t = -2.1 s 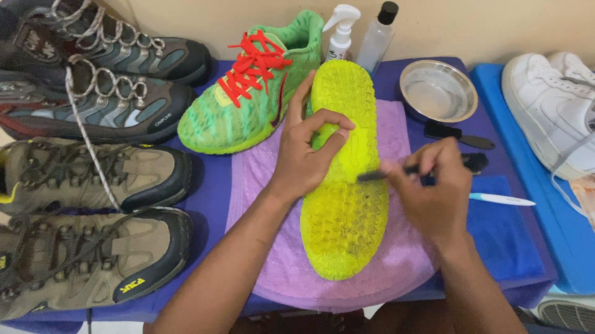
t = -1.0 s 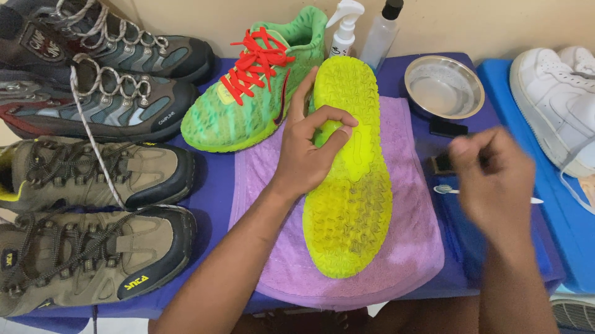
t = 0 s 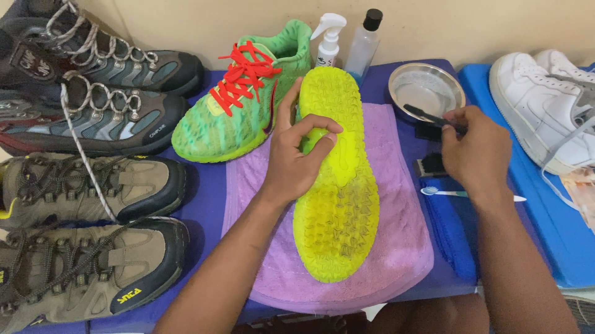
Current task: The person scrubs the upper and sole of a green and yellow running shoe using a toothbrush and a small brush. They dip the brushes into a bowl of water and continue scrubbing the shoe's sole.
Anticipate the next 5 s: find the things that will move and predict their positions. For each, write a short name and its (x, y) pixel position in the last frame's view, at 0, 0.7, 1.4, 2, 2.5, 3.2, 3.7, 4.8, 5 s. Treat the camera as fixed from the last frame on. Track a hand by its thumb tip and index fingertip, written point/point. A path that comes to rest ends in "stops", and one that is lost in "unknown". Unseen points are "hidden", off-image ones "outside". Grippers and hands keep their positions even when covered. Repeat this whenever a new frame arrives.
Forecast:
black toothbrush: (444, 122) (427, 149) (381, 202) (391, 177) (400, 217) (395, 235) (398, 177) (373, 195) (368, 189)
left hand: (331, 135)/(338, 132) (329, 135)/(341, 110) stops
right hand: (448, 130)/(449, 117) (429, 157)/(429, 146) (349, 215)/(386, 193) (368, 181)/(415, 166) (374, 230)/(419, 212) (368, 248)/(415, 233) (375, 183)/(416, 172) (340, 215)/(373, 187) (342, 204)/(362, 186)

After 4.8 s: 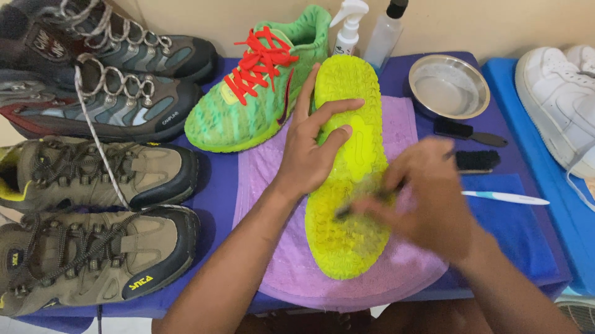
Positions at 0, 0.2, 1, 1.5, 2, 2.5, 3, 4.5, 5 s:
black toothbrush: (389, 192) (384, 186) (405, 214) (395, 158) (394, 161) (383, 166) (371, 205) (386, 211) (360, 222)
right hand: (353, 211)/(389, 183) (356, 200)/(378, 182) (377, 221)/(419, 206) (368, 167)/(410, 141) (363, 170)/(400, 146) (343, 184)/(382, 154) (336, 227)/(360, 203) (347, 218)/(382, 205) (317, 221)/(352, 225)

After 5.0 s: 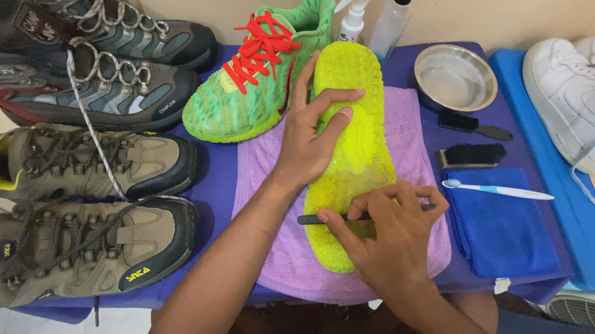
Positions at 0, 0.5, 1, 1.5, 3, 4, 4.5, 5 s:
black toothbrush: (363, 215) (378, 226) (415, 227) (409, 241) (407, 156) (451, 198) (426, 204) (443, 206)
right hand: (319, 214)/(355, 219) (339, 229)/(376, 227) (386, 232)/(429, 220) (375, 257)/(417, 240) (376, 166)/(415, 149) (432, 196)/(443, 191) (419, 214)/(416, 199) (456, 249)/(457, 208)

